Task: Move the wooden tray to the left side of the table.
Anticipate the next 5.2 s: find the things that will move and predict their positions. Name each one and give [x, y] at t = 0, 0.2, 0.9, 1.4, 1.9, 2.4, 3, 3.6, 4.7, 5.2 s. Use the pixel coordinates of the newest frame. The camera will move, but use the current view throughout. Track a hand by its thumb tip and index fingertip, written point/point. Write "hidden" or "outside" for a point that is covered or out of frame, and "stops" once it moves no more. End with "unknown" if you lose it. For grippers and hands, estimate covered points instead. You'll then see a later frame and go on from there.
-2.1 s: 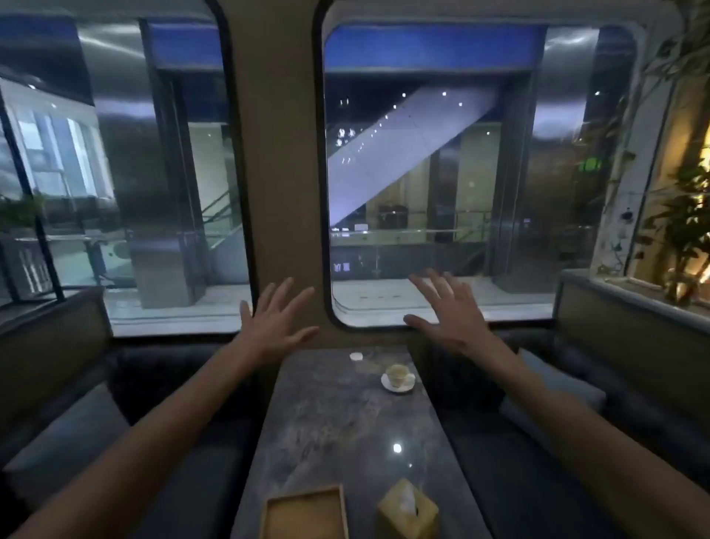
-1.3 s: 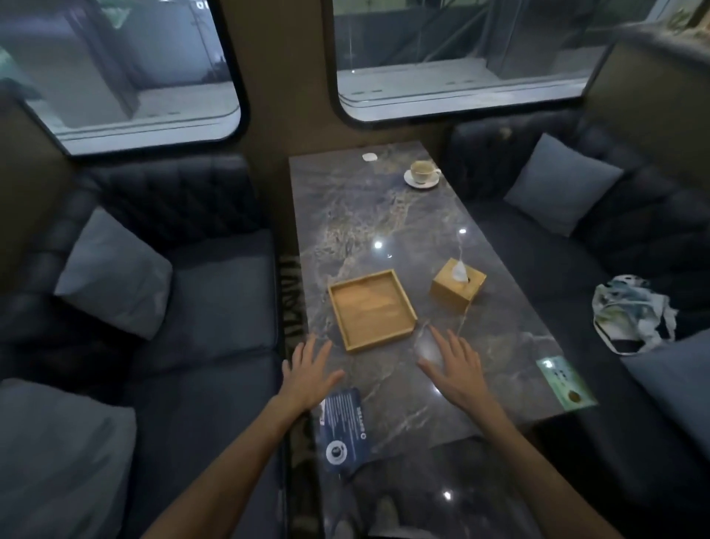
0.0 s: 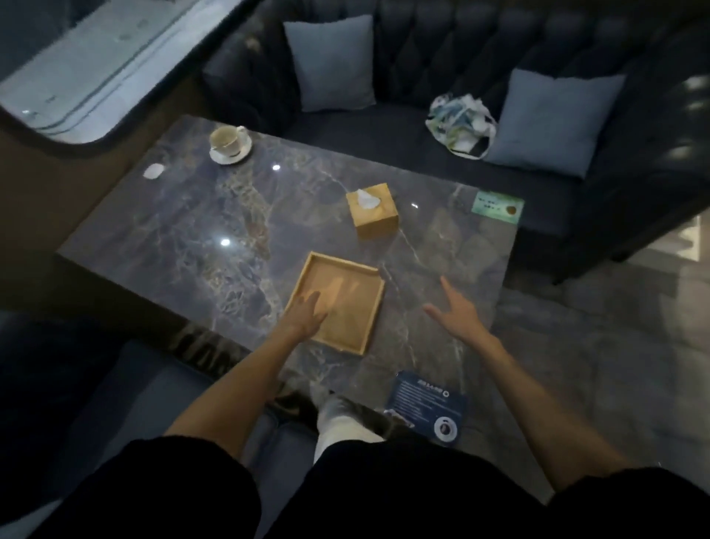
square wooden tray: [336, 302] [336, 302] [314, 304] [304, 278] [211, 249] [148, 237] [149, 240] [132, 222] [123, 204] [130, 207]
left hand: [325, 313]/[315, 294] [310, 293]/[307, 281] [272, 297]/[273, 299] [265, 277]/[262, 278] [167, 251]/[172, 256] [102, 253]/[97, 258] [111, 250]/[116, 258] [95, 232]/[100, 235] [90, 217]/[94, 226] [114, 214]/[115, 224]
right hand: [423, 306]/[445, 280] [386, 306]/[409, 296] [336, 337]/[343, 341] [324, 305]/[345, 289] [227, 261]/[245, 252] [145, 246]/[173, 235] [166, 227]/[192, 216] [151, 202]/[172, 202] [136, 193]/[145, 204] [140, 202]/[153, 208]

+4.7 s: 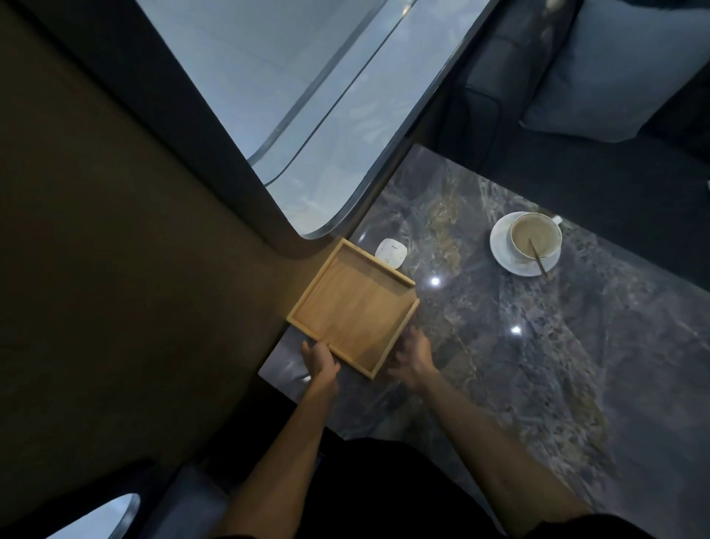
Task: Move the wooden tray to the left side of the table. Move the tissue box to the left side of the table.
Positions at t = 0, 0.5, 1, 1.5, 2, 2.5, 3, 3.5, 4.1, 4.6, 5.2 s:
wooden tissue box: outside outside outside outside outside outside [708, 458] [665, 500] [572, 513] [427, 457] [345, 433]
left hand: [327, 343]/[315, 341] [357, 338]/[341, 338] [528, 405]/[505, 395] outside outside outside outside outside/[688, 496] outside/[570, 495] [428, 475]/[400, 443] [338, 449]/[326, 440]
right hand: [408, 323]/[399, 325] [426, 351]/[427, 347] [588, 469]/[577, 464] outside outside outside outside outside outside [435, 477]/[441, 463] [345, 440]/[350, 425]

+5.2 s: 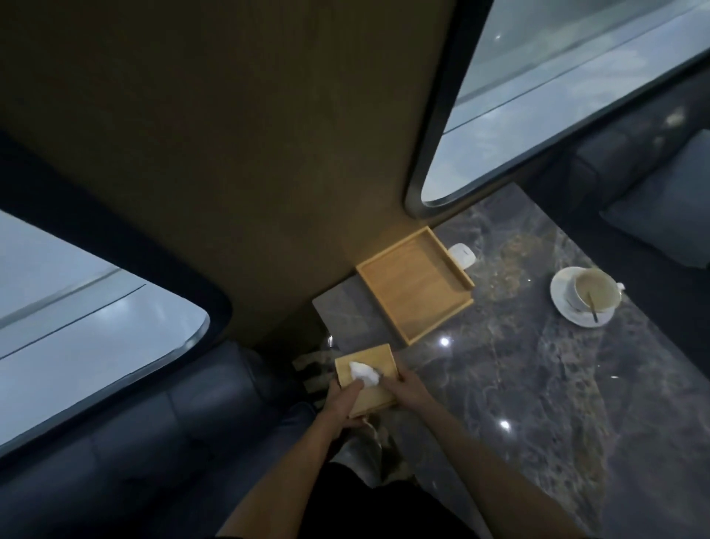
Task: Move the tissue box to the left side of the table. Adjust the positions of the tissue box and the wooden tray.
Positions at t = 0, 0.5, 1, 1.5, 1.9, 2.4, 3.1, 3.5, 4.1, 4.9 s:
wooden tissue box: [368, 379] [345, 318] [347, 295] stops
left hand: [368, 379]/[354, 374] [340, 336]/[322, 325] [340, 315]/[334, 302] [342, 313]/[321, 302] [344, 306]/[329, 295] [336, 302]/[335, 283] [309, 286]/[313, 288] [334, 296]/[316, 296] [336, 310]/[334, 309] [360, 353]/[334, 315]
right hand: [377, 374]/[381, 369] [371, 322]/[389, 315] [441, 313]/[433, 322] [449, 312]/[438, 313] [429, 321]/[415, 324] [351, 290]/[350, 279] [361, 265]/[363, 267] [394, 281]/[382, 291] [438, 312]/[423, 316] [419, 370]/[414, 336]

